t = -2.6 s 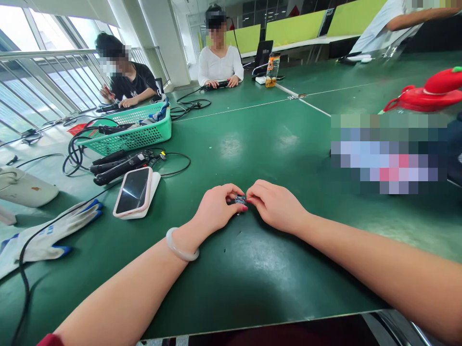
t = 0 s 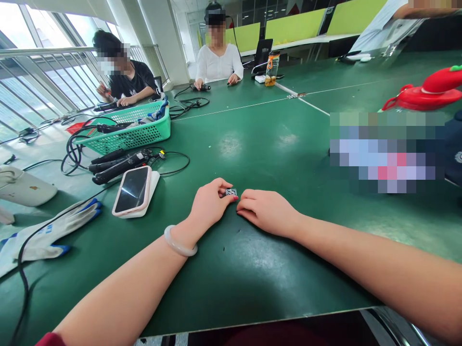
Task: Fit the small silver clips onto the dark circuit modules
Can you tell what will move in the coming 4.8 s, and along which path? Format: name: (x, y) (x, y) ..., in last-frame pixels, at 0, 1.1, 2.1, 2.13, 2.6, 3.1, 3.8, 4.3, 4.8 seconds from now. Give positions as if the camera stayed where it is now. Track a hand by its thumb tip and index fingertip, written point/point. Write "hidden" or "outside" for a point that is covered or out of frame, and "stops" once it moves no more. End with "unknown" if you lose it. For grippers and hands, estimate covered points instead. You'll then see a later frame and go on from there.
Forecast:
dark circuit module: (231, 192) (239, 193) (241, 197) (241, 197) (241, 199) (242, 200) (241, 200) (240, 197) (239, 194)
left hand: (235, 196)/(232, 189) (246, 200)/(238, 192) (247, 203)/(242, 196) (247, 203)/(242, 195) (248, 207)/(242, 197) (248, 208)/(241, 198) (249, 210)/(242, 200) (247, 201)/(243, 194) (245, 198)/(250, 190)
right hand: (239, 210)/(241, 214) (251, 197)/(249, 193) (251, 198)/(251, 203) (251, 198)/(250, 203) (258, 197)/(252, 202) (259, 194)/(258, 200) (251, 196)/(248, 201) (246, 200)/(247, 197) (242, 204)/(248, 200)

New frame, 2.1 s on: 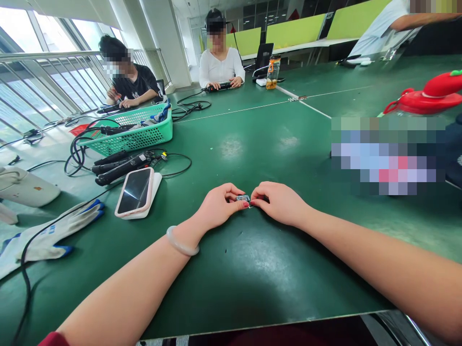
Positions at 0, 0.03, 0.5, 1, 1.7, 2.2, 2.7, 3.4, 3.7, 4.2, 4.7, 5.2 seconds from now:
dark circuit module: (243, 199) (243, 199) (243, 201) (244, 201) (243, 202) (242, 198) (241, 196) (188, 180) hidden hidden hidden hidden
left hand: (249, 205)/(244, 197) (249, 205)/(244, 197) (250, 209)/(244, 199) (251, 210)/(243, 200) (251, 212)/(244, 202) (249, 203)/(246, 196) (247, 200)/(252, 192) (187, 183)/(188, 180) (190, 177)/(191, 175) (247, 196)/(254, 190) (243, 194)/(250, 190) (241, 191)/(248, 192)
right hand: (253, 199)/(253, 205) (253, 200)/(253, 205) (260, 198)/(254, 203) (261, 196)/(260, 202) (253, 197)/(250, 203) (248, 201)/(249, 199) (244, 205)/(250, 202) (258, 188)/(259, 195) (258, 187)/(259, 195) (252, 202)/(251, 198) (257, 192)/(252, 192) (269, 231)/(268, 231)

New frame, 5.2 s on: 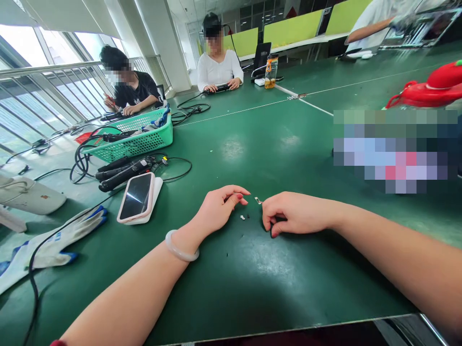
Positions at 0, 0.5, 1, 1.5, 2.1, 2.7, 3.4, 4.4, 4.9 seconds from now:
dark circuit module: hidden (240, 196) (239, 193) (243, 196) (246, 196) (249, 200) (247, 196) (237, 192) (236, 192)
left hand: (240, 193)/(248, 194) (240, 194)/(250, 191) (241, 194)/(246, 193) (244, 202)/(248, 194) (246, 203)/(252, 188) (254, 208)/(254, 182) (247, 204)/(251, 172) (240, 196)/(244, 192) (238, 196)/(243, 192)
right hand: (271, 233)/(270, 234) (256, 198)/(252, 203) (249, 201)/(250, 207) (253, 196)/(251, 201) (252, 196)/(253, 201) (252, 195)/(257, 201) (251, 197)/(255, 200) (261, 201)/(263, 204) (262, 194)/(263, 201)

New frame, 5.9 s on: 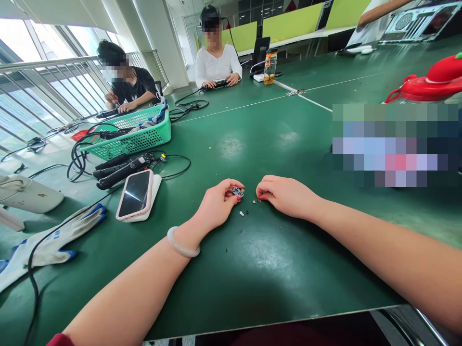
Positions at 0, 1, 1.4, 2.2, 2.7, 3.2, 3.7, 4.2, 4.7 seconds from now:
dark circuit module: (238, 192) (243, 199) (245, 200) (246, 201) (237, 194) (243, 195) (237, 190) (237, 194) (244, 201)
small silver clip: (242, 213) (242, 213) (242, 213) (242, 213) (242, 213) (242, 213) (242, 213) (244, 201) (247, 198)
left hand: (239, 197)/(243, 188) (245, 202)/(246, 197) (248, 207)/(246, 199) (249, 207)/(247, 198) (239, 197)/(236, 192) (250, 203)/(240, 195) (243, 196)/(233, 190) (242, 199)/(234, 193) (251, 209)/(243, 200)
right hand: (261, 194)/(262, 200) (257, 200)/(259, 205) (259, 194)/(259, 201) (251, 198)/(252, 204) (248, 213)/(248, 211) (252, 195)/(248, 196) (245, 212)/(247, 209) (249, 201)/(249, 205) (251, 198)/(249, 201)

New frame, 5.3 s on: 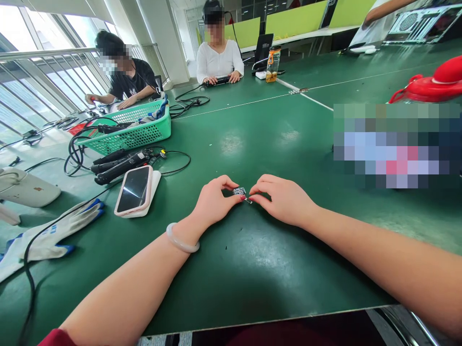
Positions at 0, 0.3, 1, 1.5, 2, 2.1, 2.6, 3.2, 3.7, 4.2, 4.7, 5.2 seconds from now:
dark circuit module: (239, 191) (237, 190) (241, 193) (245, 198) (245, 195) (244, 195) (243, 193) (243, 192) (244, 193) (247, 193) (228, 184) hidden
left hand: (244, 197)/(237, 192) (243, 195)/(235, 190) (246, 199)/(238, 193) (253, 208)/(242, 198) (250, 202)/(242, 195) (249, 201)/(241, 194) (249, 202)/(238, 194) (251, 203)/(239, 193) (252, 204)/(239, 193) (252, 198)/(252, 188) (230, 188)/(235, 180) (179, 182)/(183, 178)
right hand: (251, 196)/(251, 197) (251, 201)/(253, 207) (257, 194)/(258, 199) (252, 195)/(250, 198) (251, 197)/(248, 194) (251, 199)/(250, 194) (253, 197)/(255, 201) (252, 194)/(254, 195) (251, 194)/(255, 195) (245, 199)/(253, 195) (245, 197)/(252, 191) (252, 187)/(258, 193)

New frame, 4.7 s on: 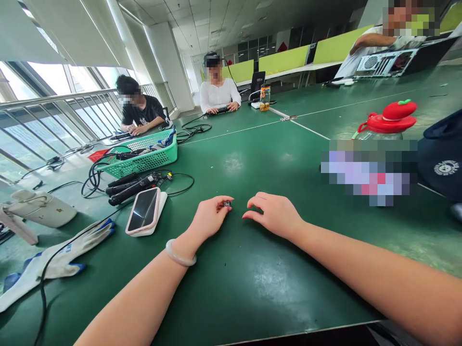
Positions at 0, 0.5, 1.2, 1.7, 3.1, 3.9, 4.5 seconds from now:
dark circuit module: hidden hidden (204, 196) (234, 204) (244, 210) stops
left hand: (229, 207)/(234, 200) (185, 202)/(188, 198) (208, 197)/(212, 192) (238, 206)/(240, 203) (246, 218)/(249, 205) (243, 215)/(244, 197) (243, 215)/(245, 198)
right hand: (242, 215)/(249, 210) (248, 206)/(254, 211) (245, 217)/(247, 213) (243, 223)/(239, 217) (247, 212)/(248, 212) (249, 209)/(247, 212) (249, 208)/(246, 212)

